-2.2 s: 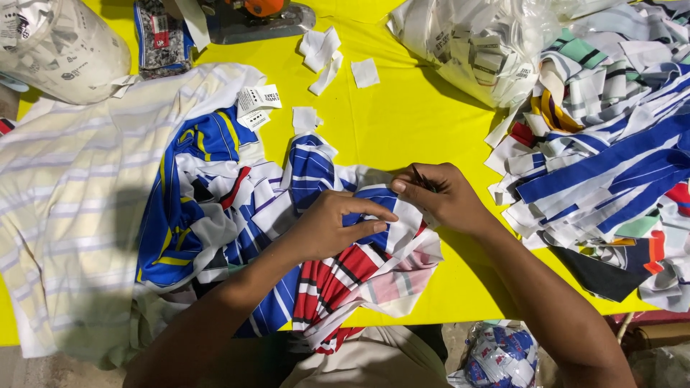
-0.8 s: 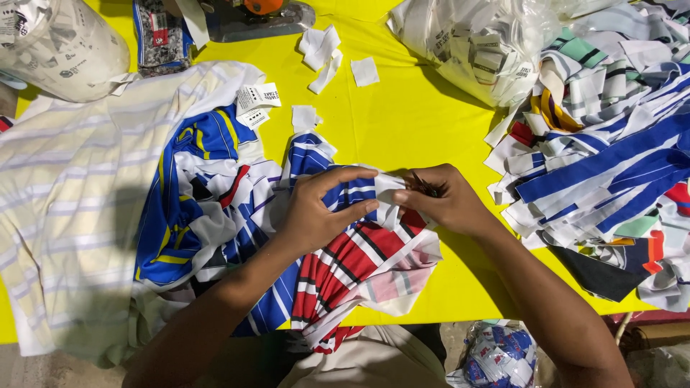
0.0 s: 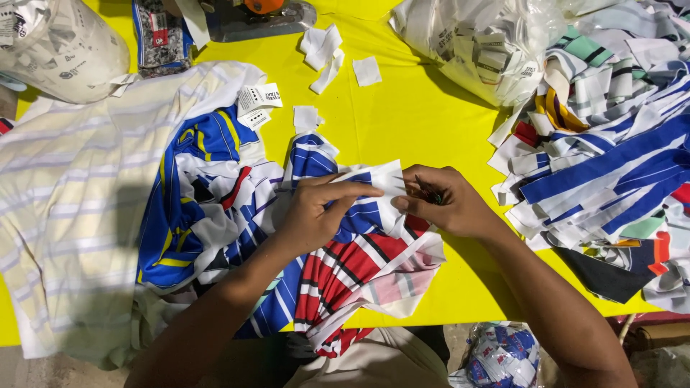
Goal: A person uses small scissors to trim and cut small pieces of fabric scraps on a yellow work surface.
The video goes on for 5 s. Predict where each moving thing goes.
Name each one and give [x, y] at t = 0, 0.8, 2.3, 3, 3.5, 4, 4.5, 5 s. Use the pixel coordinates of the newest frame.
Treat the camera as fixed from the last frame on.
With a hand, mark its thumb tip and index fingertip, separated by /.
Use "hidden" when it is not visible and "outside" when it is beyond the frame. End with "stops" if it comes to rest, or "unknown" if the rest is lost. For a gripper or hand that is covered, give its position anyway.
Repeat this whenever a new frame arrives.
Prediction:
small dark thread scissors: [430, 193] [421, 202] [420, 205] [416, 205] stops
left hand: [358, 191]/[381, 190] [382, 212]/[382, 200] [382, 216]/[381, 201] [382, 212]/[386, 202] [388, 219]/[391, 198] [388, 222]/[396, 199] stops
right hand: [404, 203]/[394, 197] [396, 213]/[399, 210] [402, 214]/[395, 219] [405, 213]/[397, 217] [406, 215]/[395, 219] [403, 211]/[387, 213] stops

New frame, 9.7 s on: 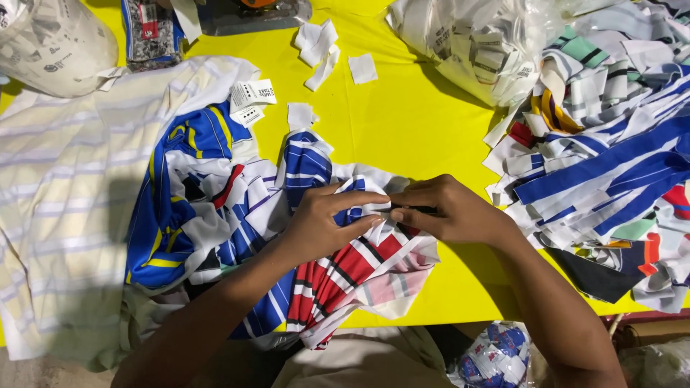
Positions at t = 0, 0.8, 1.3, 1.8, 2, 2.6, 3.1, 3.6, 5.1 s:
small dark thread scissors: [406, 209] [405, 212] [405, 210] [404, 212] [403, 212] [400, 201] [415, 186] [424, 183] [400, 207]
blue and white striped fabric piece: [354, 205] [354, 205] [354, 205] [354, 207] [354, 207] [349, 198] [350, 190] [351, 195] [350, 204]
left hand: [380, 218]/[390, 201] [381, 217]/[390, 198] [378, 217]/[388, 196] [376, 219]/[388, 200] [376, 222]/[386, 204] [372, 207]/[378, 195] [371, 200]/[377, 194] [371, 203]/[373, 189] [371, 211]/[377, 195]
right hand: [394, 212]/[376, 208] [392, 213]/[377, 212] [396, 212]/[380, 209] [388, 215]/[371, 210] [388, 216]/[372, 212] [385, 205]/[370, 204] [402, 187]/[383, 175] [410, 186]/[388, 176] [386, 210]/[370, 207]

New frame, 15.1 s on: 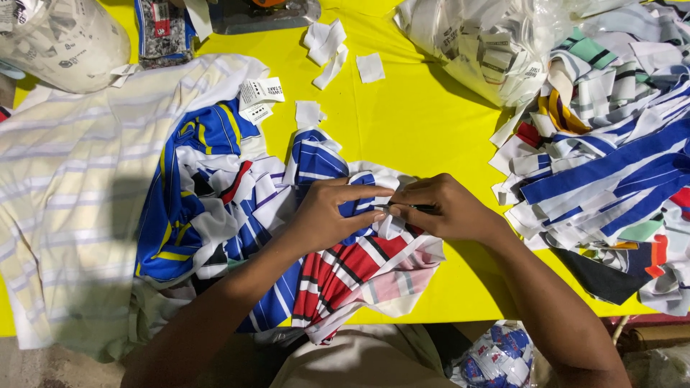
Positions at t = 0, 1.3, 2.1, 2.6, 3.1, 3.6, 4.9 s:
small dark thread scissors: [408, 207] [423, 192] [448, 173] [463, 160] [426, 173] stops
blue and white striped fabric piece: [361, 205] [365, 203] [373, 194] [370, 176] [359, 185] [363, 186] [358, 195]
left hand: [379, 214]/[391, 192] [367, 203]/[388, 197] [378, 205]/[380, 162] [343, 175]/[328, 175] [329, 168]/[366, 164] [347, 185]/[368, 193] [362, 183]/[376, 183]
right hand: [393, 207]/[375, 202] [395, 205]/[385, 168] [422, 178]/[418, 177] [440, 164]/[436, 164] [406, 175]/[405, 179] [412, 175]/[409, 177] [408, 181]/[396, 160]

